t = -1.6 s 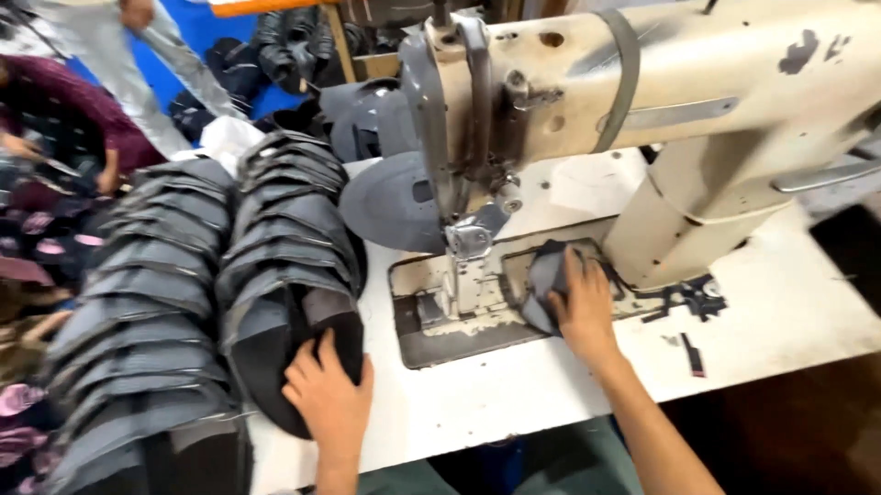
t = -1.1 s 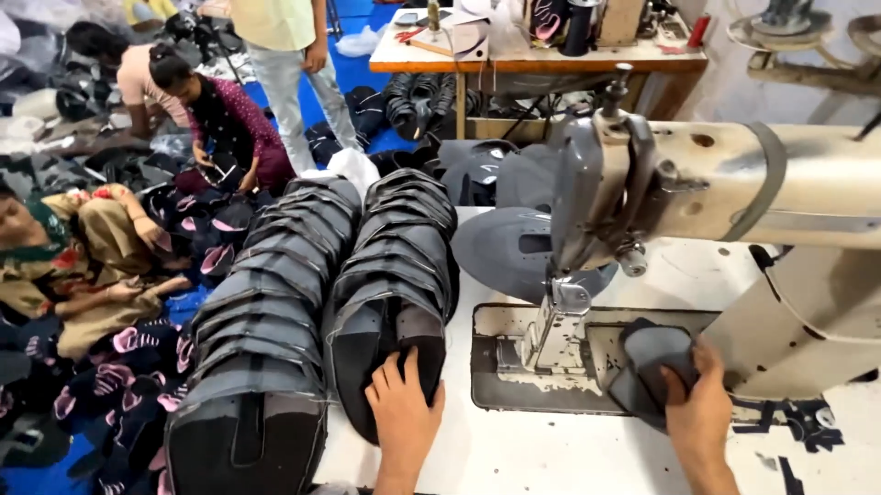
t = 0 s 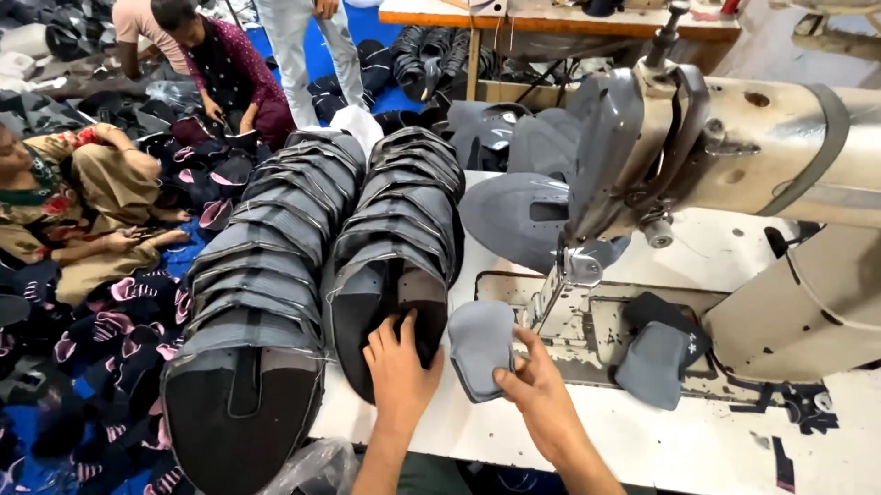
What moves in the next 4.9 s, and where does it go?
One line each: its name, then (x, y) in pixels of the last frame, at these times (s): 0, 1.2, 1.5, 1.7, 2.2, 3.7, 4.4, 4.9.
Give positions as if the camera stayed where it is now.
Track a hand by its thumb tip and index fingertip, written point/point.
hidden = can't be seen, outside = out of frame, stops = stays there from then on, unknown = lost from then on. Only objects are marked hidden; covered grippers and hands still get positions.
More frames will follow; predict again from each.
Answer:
grey and black shoe upper: (385, 319) (484, 363) (497, 354) (497, 354) (477, 369) (480, 381) (492, 428) (598, 382)
grey padded shoe tongue: (482, 349) (601, 377) (584, 401) (565, 414) (599, 391) (478, 365) (523, 440) (617, 398)
left hand: (439, 347)/(411, 311) (524, 413)/(508, 371) (556, 435)/(537, 389) (556, 439)/(537, 399) (492, 474)/(498, 411) (482, 473)/(491, 402) (440, 444)/(453, 422) (521, 394)/(546, 375)
right hand: (499, 372)/(510, 331) (610, 407)/(623, 373) (602, 432)/(612, 397) (588, 438)/(589, 404) (613, 405)/(622, 370) (499, 392)/(501, 355) (543, 453)/(568, 371) (653, 429)/(689, 323)

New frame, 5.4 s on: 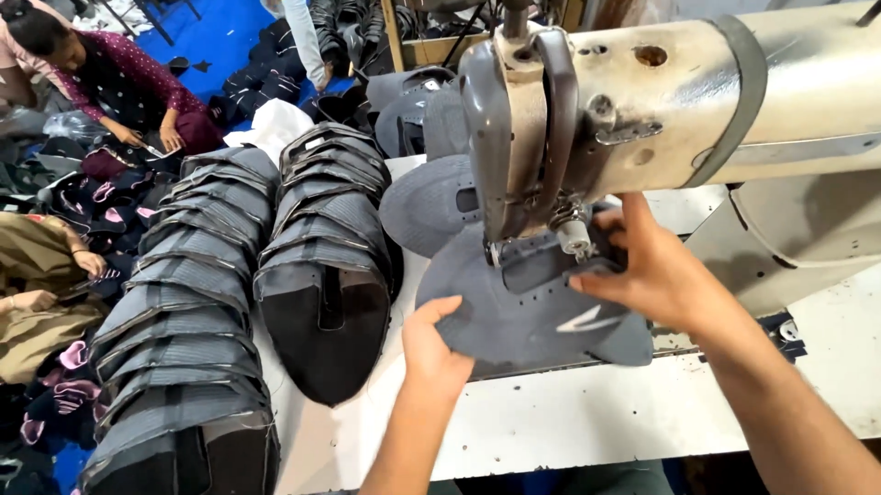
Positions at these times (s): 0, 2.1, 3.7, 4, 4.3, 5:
grey and black shoe upper: (530, 296) (522, 278) (486, 236) (456, 197) (521, 193) (521, 193)
grey and black shoe upper: (324, 313) (324, 313) (324, 313) (324, 313) (324, 313) (464, 384)
grey and black shoe upper: (443, 203) (443, 203) (442, 176) (427, 109) (409, 109) hidden
left hand: (456, 306)/(465, 278) (474, 278)/(461, 254) (450, 215)/(443, 201) (433, 201)/(423, 193) (431, 326)/(396, 295) (532, 464)/(484, 388)

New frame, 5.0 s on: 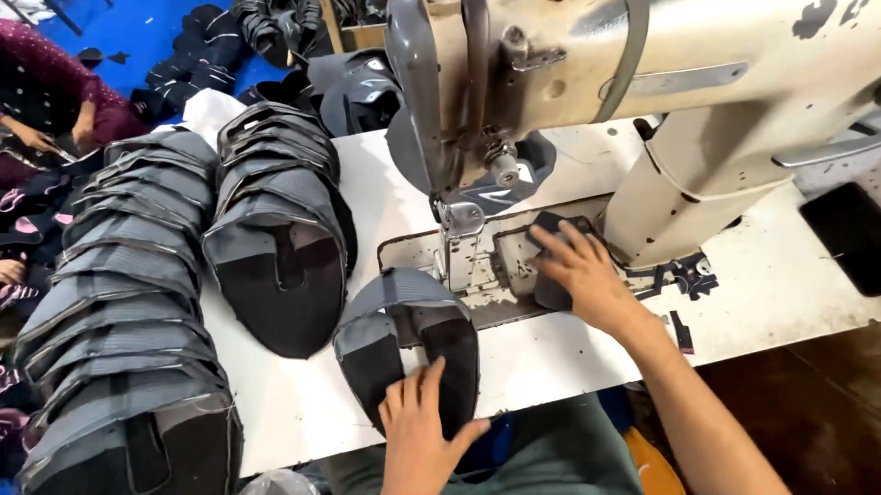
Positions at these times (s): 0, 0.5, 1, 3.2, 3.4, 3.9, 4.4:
grey and black shoe upper: (407, 351) (383, 369) (375, 379) (452, 383) (459, 373) (463, 375) (480, 333)
grey padded shoe tongue: (555, 275) (561, 298) (385, 363) (482, 382) (488, 366) (495, 372) (509, 327)
left hand: (481, 423)/(431, 358) (432, 465)/(428, 402) (413, 459)/(424, 408) (402, 414)/(416, 388) (404, 398)/(422, 376) (405, 398)/(421, 377) (415, 361)/(434, 337)
right hand: (570, 274)/(544, 249) (586, 293)/(607, 264) (406, 373)/(395, 340) (516, 396)/(537, 318) (525, 389)/(540, 302) (528, 395)/(539, 322) (551, 356)/(557, 284)

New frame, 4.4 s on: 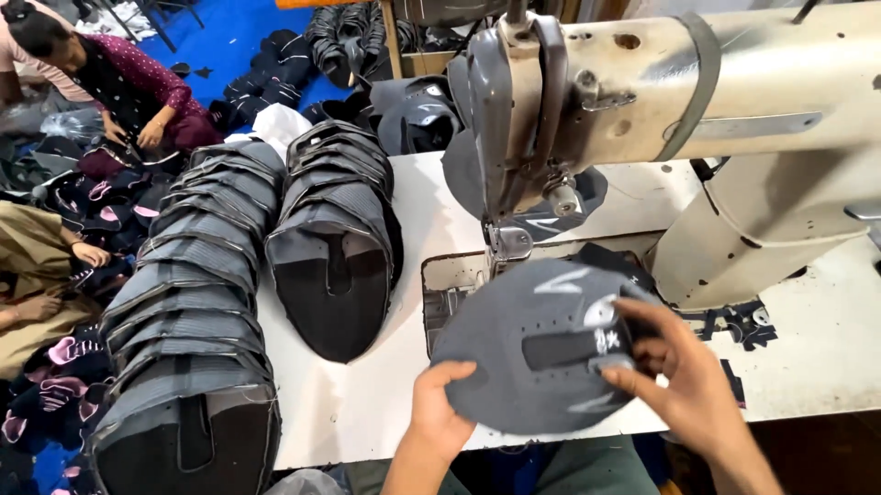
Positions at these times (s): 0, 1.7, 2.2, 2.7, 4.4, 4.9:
grey and black shoe upper: (540, 346) (528, 261) (530, 263) (528, 264) (520, 237) (440, 148)
grey padded shoe tongue: (567, 346) (537, 239) (539, 242) (536, 240) (529, 215) hidden
left hand: (465, 368)/(484, 348) (483, 283)/(462, 256) (485, 285)/(461, 259) (479, 276)/(460, 252) (467, 239)/(462, 219) (440, 165)/(429, 158)

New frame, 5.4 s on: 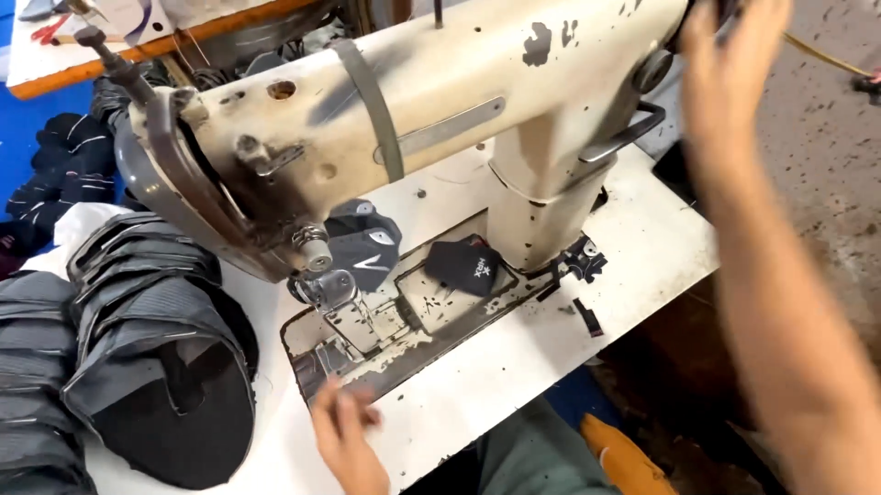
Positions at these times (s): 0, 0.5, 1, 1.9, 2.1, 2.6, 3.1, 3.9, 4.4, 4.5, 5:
black shoe tongue with white logo: (463, 267) (453, 268) outside hidden hidden hidden hidden hidden hidden hidden hidden
left hand: (340, 400)/(329, 383) (377, 444)/(373, 424) outside outside outside outside outside outside outside outside outside
right hand: (703, 25)/outside (467, 290)/(475, 256) outside outside outside outside outside outside outside outside outside

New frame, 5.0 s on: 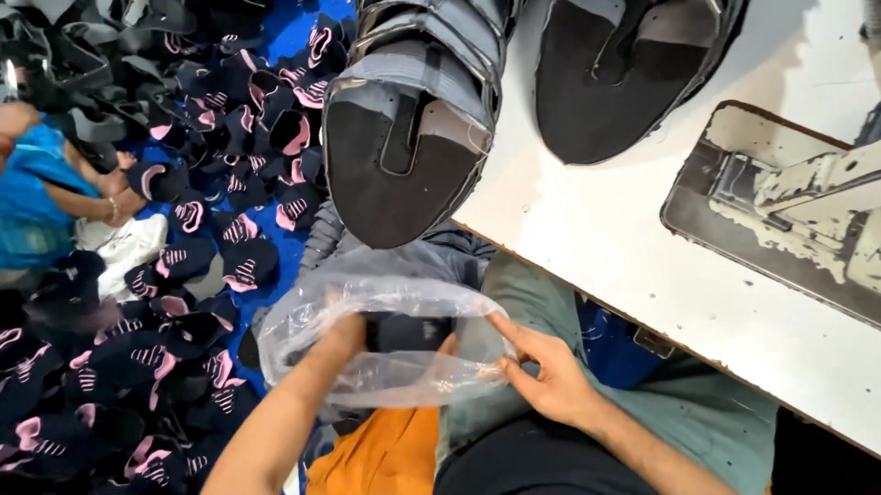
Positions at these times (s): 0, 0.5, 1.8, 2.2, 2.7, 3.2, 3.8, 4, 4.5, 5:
clear plastic bag of shoe tongues: (385, 337) (390, 339) (407, 346) (407, 344) (403, 340) (411, 338) (411, 339) (414, 335) (408, 339) (405, 340)
left hand: (374, 350)/(366, 312) (460, 293)/(466, 275) (369, 343)/(375, 311) (386, 303)/(373, 291) (348, 306)/(337, 294) (359, 298)/(350, 286) (412, 316)/(400, 300) (436, 285)/(422, 265) (364, 309)/(361, 300) (455, 289)/(453, 269)
right hand: (505, 362)/(491, 311) (512, 369)/(487, 320) (529, 366)/(509, 313) (537, 351)/(524, 295) (531, 352)/(518, 300) (540, 352)/(522, 298) (536, 349)/(519, 297) (532, 350)/(509, 297) (525, 356)/(508, 302) (529, 360)/(513, 304)

